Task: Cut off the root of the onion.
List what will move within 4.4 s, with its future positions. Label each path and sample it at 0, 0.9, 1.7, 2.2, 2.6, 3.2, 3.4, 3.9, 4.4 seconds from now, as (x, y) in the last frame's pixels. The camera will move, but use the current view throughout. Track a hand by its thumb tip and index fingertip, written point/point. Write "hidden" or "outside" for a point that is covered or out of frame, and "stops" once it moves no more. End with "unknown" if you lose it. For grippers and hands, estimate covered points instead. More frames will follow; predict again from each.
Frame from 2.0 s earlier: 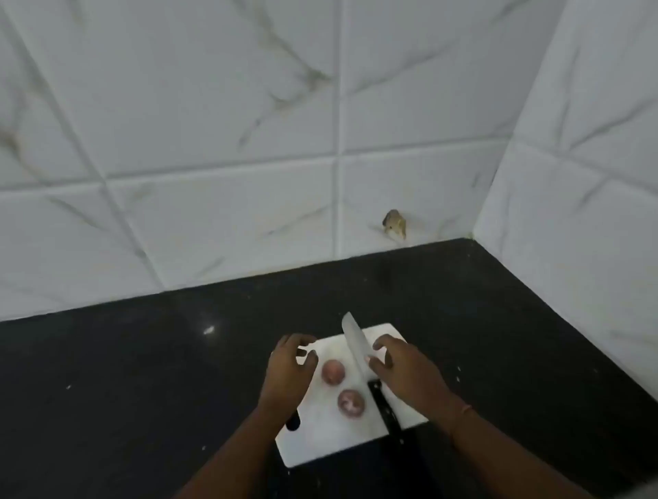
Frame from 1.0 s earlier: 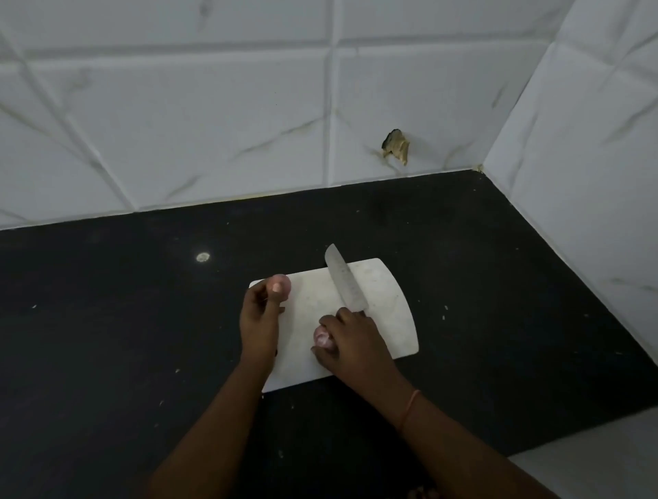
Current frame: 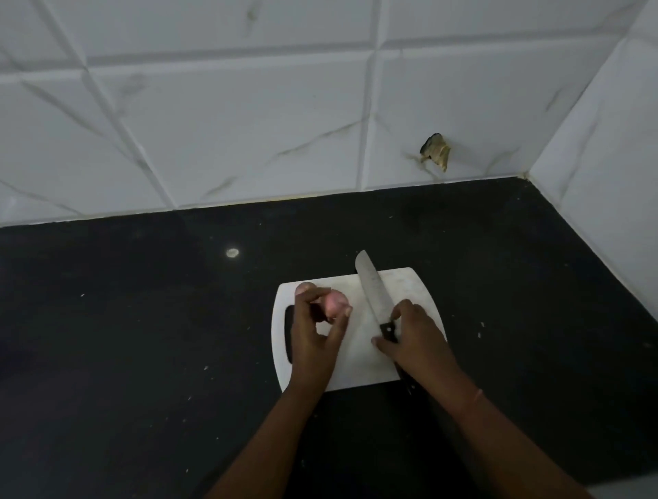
small pink-red onion: (334, 303) (379, 309) (375, 306) (380, 311) stops
kitchen knife with black handle: (385, 317) (399, 310) (400, 314) (404, 315) (401, 313) (394, 308) (395, 310) (390, 315) (391, 314)
left hand: (347, 311)/(331, 292) (385, 313)/(380, 297) (382, 312)/(376, 292) (385, 316)/(386, 299) (383, 316)/(382, 297) (382, 317)/(379, 299) (384, 319)/(381, 300) (387, 323)/(382, 303) (387, 322)/(378, 298)
right hand: (372, 337)/(391, 318) (400, 322)/(414, 331) (403, 332)/(412, 337) (407, 326)/(413, 340) (407, 316)/(413, 324) (401, 314)/(409, 321) (401, 316)/(410, 325) (394, 322)/(403, 327) (395, 321)/(404, 325)

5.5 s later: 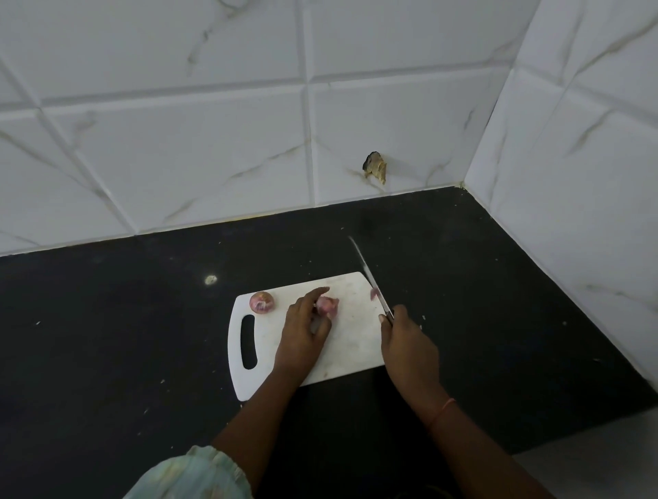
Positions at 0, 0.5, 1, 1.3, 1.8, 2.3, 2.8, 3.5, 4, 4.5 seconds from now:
small pink-red onion: (327, 307) (326, 309) (327, 309) (327, 310) (327, 309) (327, 308) (325, 310) (308, 298) (304, 299) (302, 304)
kitchen knife with black handle: (382, 301) (363, 307) (342, 309) (343, 309) (338, 309) (338, 308) (338, 310) (342, 307) (354, 303) (364, 296)
left hand: (329, 312)/(329, 294) (331, 315)/(324, 296) (332, 316)/(328, 300) (332, 317)/(328, 303) (333, 316)/(328, 304) (334, 316)/(327, 306) (334, 316)/(324, 305) (307, 302)/(300, 283) (309, 298)/(295, 294) (297, 302)/(309, 292)
right hand: (384, 316)/(391, 317) (365, 318)/(371, 330) (346, 317)/(356, 321) (347, 319)/(357, 323) (349, 320)/(351, 321) (351, 320)/(349, 319) (348, 320)/(350, 319) (347, 314)/(356, 322) (355, 316)/(359, 321) (366, 309)/(375, 321)

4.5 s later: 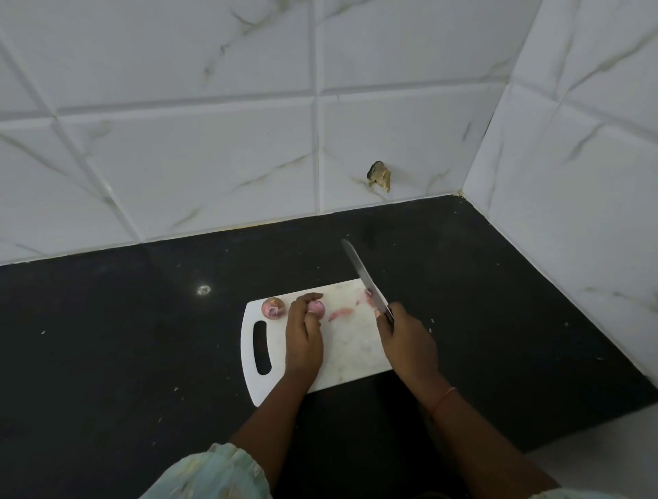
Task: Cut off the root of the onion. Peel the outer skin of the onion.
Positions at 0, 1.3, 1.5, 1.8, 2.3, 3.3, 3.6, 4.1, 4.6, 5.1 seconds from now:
small pink-red onion: (316, 309) (318, 306) (317, 306) (316, 306) (328, 294) (374, 269) (383, 275) (394, 276) (393, 274) (383, 266)
kitchen knife with black handle: (378, 299) (384, 315) (364, 324) (391, 307) (359, 328) stops
pink onion trimmings and skin: (370, 299) (383, 296) (382, 297) (399, 294) (405, 296) stops
left hand: (311, 306)/(323, 296) (327, 304)/(315, 294) (329, 306)/(313, 294) (325, 309)/(311, 294) (329, 291)/(334, 283) (361, 246)/(382, 247) (368, 260)/(389, 252) (393, 269)/(399, 267) (388, 265)/(402, 274) (380, 260)/(389, 263)
right hand: (379, 313)/(388, 324) (385, 325)/(394, 319) (367, 331)/(373, 330) (392, 322)/(398, 307) (345, 300)/(346, 281) (373, 271)/(378, 257) (385, 269)/(387, 261) (396, 281)/(401, 265) (408, 271)/(407, 264) (411, 279)/(406, 270)

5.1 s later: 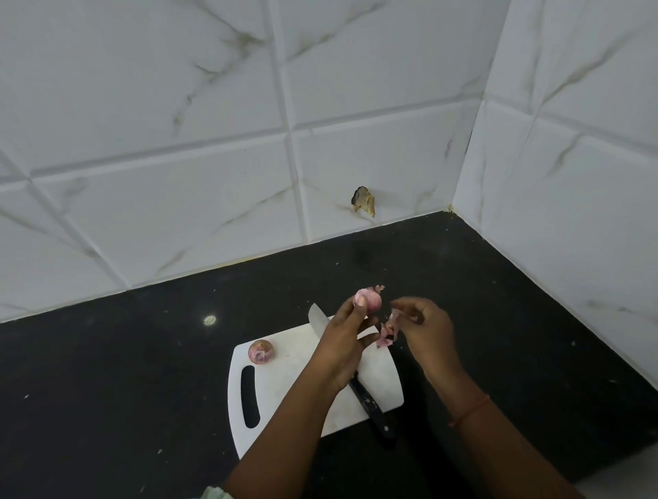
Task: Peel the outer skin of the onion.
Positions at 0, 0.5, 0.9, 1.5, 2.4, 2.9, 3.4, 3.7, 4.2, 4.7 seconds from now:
small pink-red onion: (368, 300) (371, 300) (362, 296) (366, 301) (367, 302) (364, 308) (356, 309) (357, 306) (376, 294) (374, 297)
left hand: (363, 296)/(374, 296) (372, 309)/(371, 293) (355, 301)/(365, 294) (353, 283)/(377, 308) (358, 296)/(368, 295) (350, 289)/(372, 306) (345, 277)/(356, 318) (346, 276)/(362, 318) (364, 298)/(365, 282) (361, 296)/(361, 291)
right hand: (399, 311)/(393, 302) (390, 296)/(387, 294) (402, 293)/(392, 290) (376, 303)/(374, 287) (386, 306)/(385, 301) (382, 307)/(380, 302) (365, 312)/(364, 300) (363, 315)/(366, 298) (378, 294)/(369, 269) (371, 298)/(368, 281)

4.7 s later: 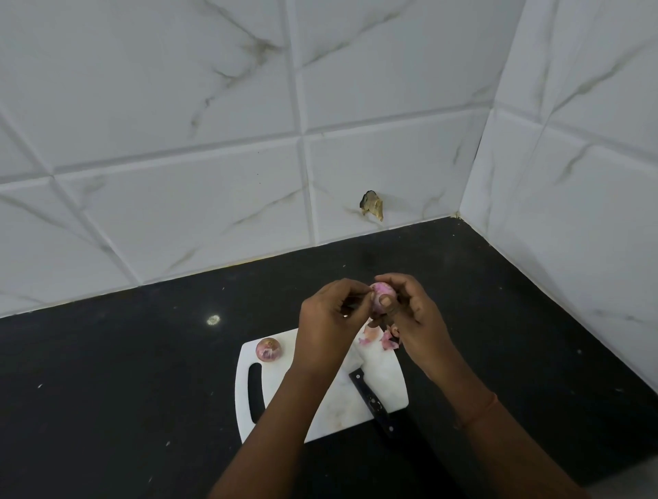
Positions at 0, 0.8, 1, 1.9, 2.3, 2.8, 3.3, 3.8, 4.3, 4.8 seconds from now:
small pink-red onion: (382, 297) (384, 295) (384, 296) (387, 295) (387, 298) (388, 299) (389, 302) (388, 301) (386, 297) (394, 290)
right hand: (379, 299)/(377, 282) (379, 303)/(381, 281) (379, 303)/(380, 281) (383, 302)/(381, 277) (385, 307)/(383, 280) (387, 310)/(387, 286) (389, 311)/(391, 287) (387, 313)/(392, 289) (385, 309)/(389, 286) (410, 289)/(397, 276)

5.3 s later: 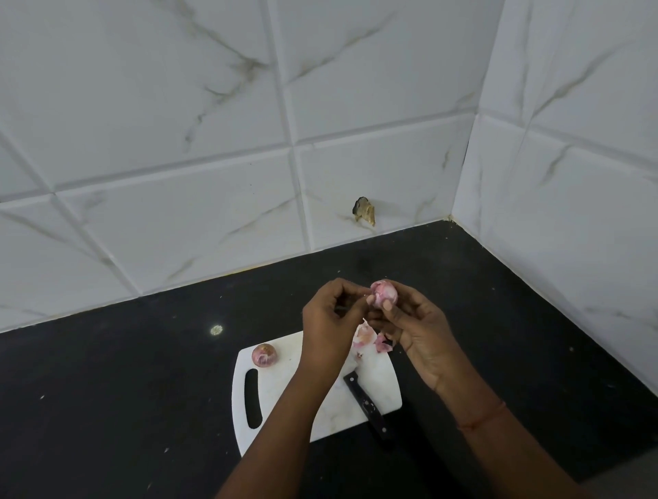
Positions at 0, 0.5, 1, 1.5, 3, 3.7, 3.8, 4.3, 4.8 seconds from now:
small pink-red onion: (383, 294) (383, 297) (381, 307) (385, 303) (365, 299) (367, 295) (368, 295) (366, 302) (364, 301)
left hand: (366, 298)/(368, 292) (359, 298)/(366, 292) (354, 296)/(360, 294) (375, 301)/(373, 290) (365, 302)/(361, 284) (357, 302)/(355, 284) (352, 299)/(352, 286) (352, 298)/(352, 295) (341, 295)/(350, 302)
right hand: (383, 307)/(380, 287) (377, 316)/(383, 284) (378, 320)/(377, 290) (390, 307)/(383, 288) (370, 311)/(369, 282) (375, 304)/(366, 279) (374, 304)/(365, 280) (365, 314)/(362, 281) (361, 313)/(359, 284)

